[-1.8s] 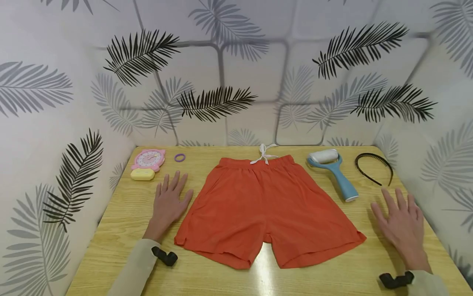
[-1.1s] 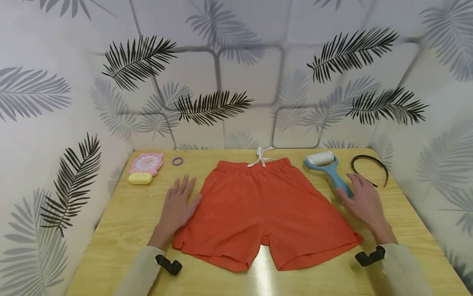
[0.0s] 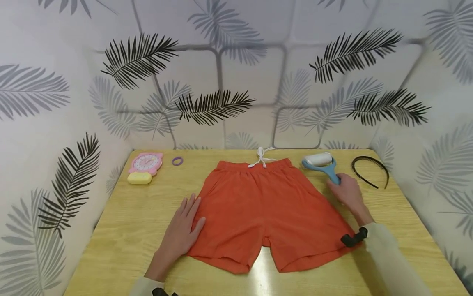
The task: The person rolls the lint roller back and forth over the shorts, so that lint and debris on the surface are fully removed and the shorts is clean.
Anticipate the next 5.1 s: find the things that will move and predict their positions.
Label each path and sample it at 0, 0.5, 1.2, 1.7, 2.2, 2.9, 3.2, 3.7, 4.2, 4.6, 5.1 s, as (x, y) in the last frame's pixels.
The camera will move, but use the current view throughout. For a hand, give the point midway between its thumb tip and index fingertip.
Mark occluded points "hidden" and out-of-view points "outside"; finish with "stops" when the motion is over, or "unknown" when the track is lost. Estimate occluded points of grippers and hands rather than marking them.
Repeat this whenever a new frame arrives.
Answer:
blue lint roller with white roll: (329, 171) (272, 184) (209, 220) (211, 207) (234, 170) (251, 153) (242, 149) (216, 209) (214, 240) (222, 227) (227, 216)
left hand: (207, 203) (204, 219) (192, 232) stops
right hand: (324, 180) (280, 190) (218, 212) (219, 199) (238, 166) (255, 148) (248, 150) (226, 206) (222, 231) (228, 220) (232, 210)

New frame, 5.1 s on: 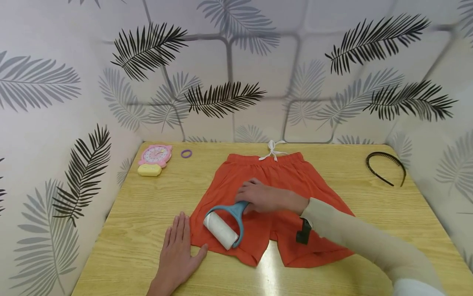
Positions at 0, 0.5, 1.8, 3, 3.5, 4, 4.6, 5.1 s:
blue lint roller with white roll: (236, 211) (251, 188) (288, 146) (252, 238) (256, 230) (255, 223) (259, 217) (264, 194)
right hand: (241, 205) (253, 184) (291, 148) (257, 228) (261, 221) (261, 216) (263, 209) (269, 189)

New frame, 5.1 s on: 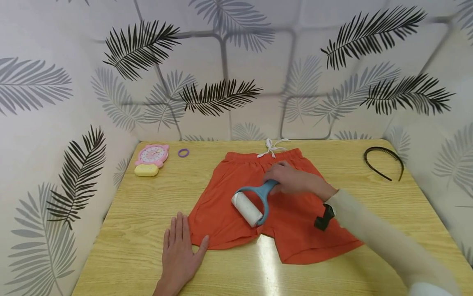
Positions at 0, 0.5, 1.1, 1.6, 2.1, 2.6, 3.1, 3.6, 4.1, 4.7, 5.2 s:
blue lint roller with white roll: (262, 192) (282, 159) (291, 144) (276, 162) (263, 163) (286, 156) (317, 156) (326, 157) (298, 152) (253, 176) (271, 176)
left hand: (201, 220) (201, 220) (209, 211) (228, 169) (232, 167) stops
right hand: (266, 187) (282, 158) (294, 146) (284, 163) (271, 163) (289, 156) (316, 157) (327, 160) (301, 154) (260, 175) (275, 175)

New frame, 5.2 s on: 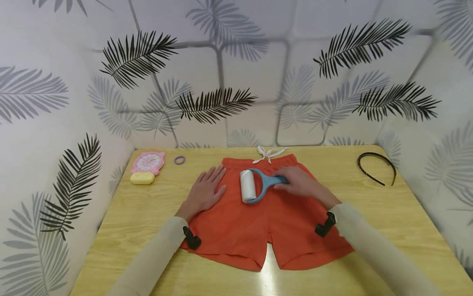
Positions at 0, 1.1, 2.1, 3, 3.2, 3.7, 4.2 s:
blue lint roller with white roll: (267, 182) (336, 190) (278, 196) (289, 204) (303, 205) (349, 213) (380, 219)
right hand: (271, 181) (335, 191) (283, 193) (293, 203) (306, 204) (345, 213) (374, 218)

